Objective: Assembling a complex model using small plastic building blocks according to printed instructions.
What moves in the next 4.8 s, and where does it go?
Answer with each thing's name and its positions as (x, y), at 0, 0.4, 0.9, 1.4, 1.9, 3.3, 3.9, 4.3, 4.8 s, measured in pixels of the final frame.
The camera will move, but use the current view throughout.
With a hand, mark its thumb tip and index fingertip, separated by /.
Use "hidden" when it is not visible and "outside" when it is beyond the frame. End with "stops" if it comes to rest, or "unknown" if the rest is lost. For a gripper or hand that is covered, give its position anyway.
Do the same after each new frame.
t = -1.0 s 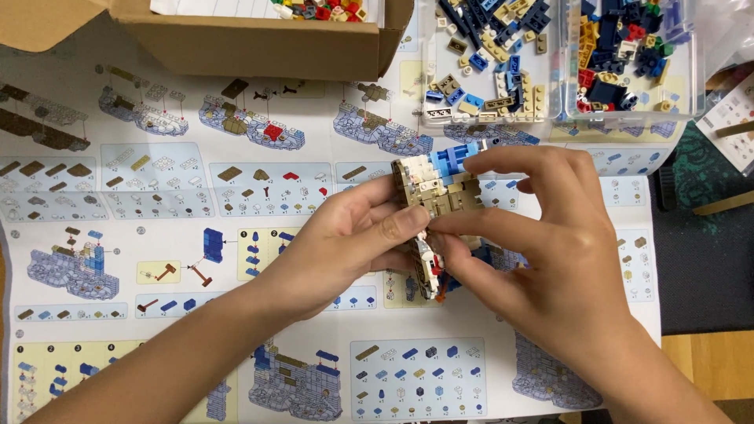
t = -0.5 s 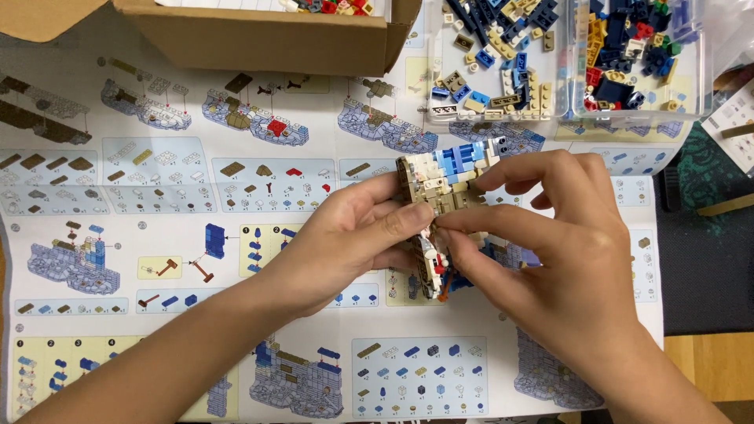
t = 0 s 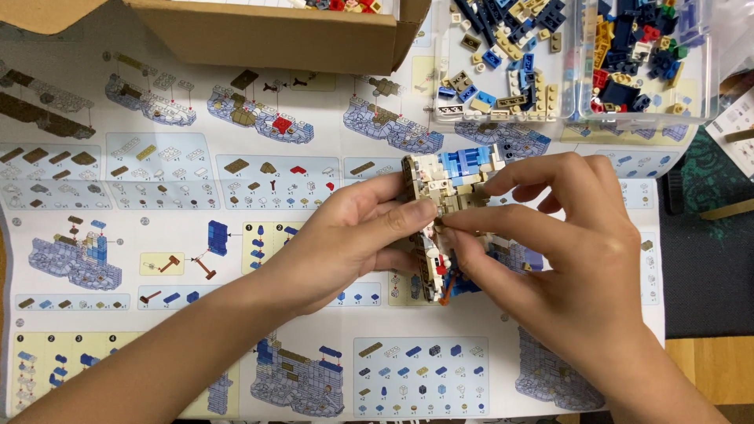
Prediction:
partly built tan, white and blue block model: (451, 216) (452, 216) (455, 228) (456, 245) (453, 251) (462, 251) (466, 233) (460, 221) (455, 202)
left hand: (428, 207)/(454, 196) (428, 210)/(456, 196) (430, 216)/(459, 198) (436, 228)/(466, 209) (436, 228)/(462, 227) (441, 229)/(471, 212) (441, 229)/(467, 194) (438, 226)/(456, 170) (438, 232)/(436, 164)
right hand: (456, 222)/(452, 214) (456, 243)/(451, 229) (472, 259)/(448, 237) (457, 315)/(444, 251) (462, 346)/(443, 258) (513, 287)/(470, 239) (471, 247)/(469, 233) (463, 245)/(464, 227) (488, 250)/(459, 228)

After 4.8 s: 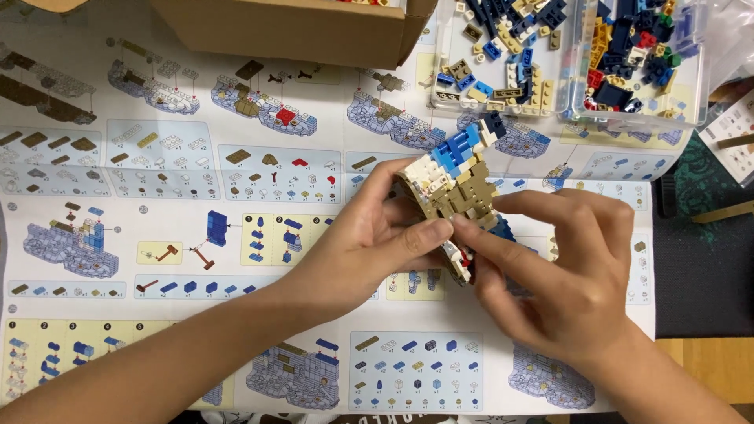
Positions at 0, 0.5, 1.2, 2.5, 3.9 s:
partly built tan, white and blue block model: (457, 200) (454, 199) (464, 213) (458, 208) (469, 225)
left hand: (440, 229)/(438, 163) (437, 221)/(437, 162) (447, 242)/(450, 183) (448, 249)/(436, 178) (459, 254)/(452, 179)
right hand: (488, 249)/(460, 226) (476, 248)/(457, 222) (463, 240)/(470, 228) (492, 222)/(500, 187) (459, 248)/(485, 246)

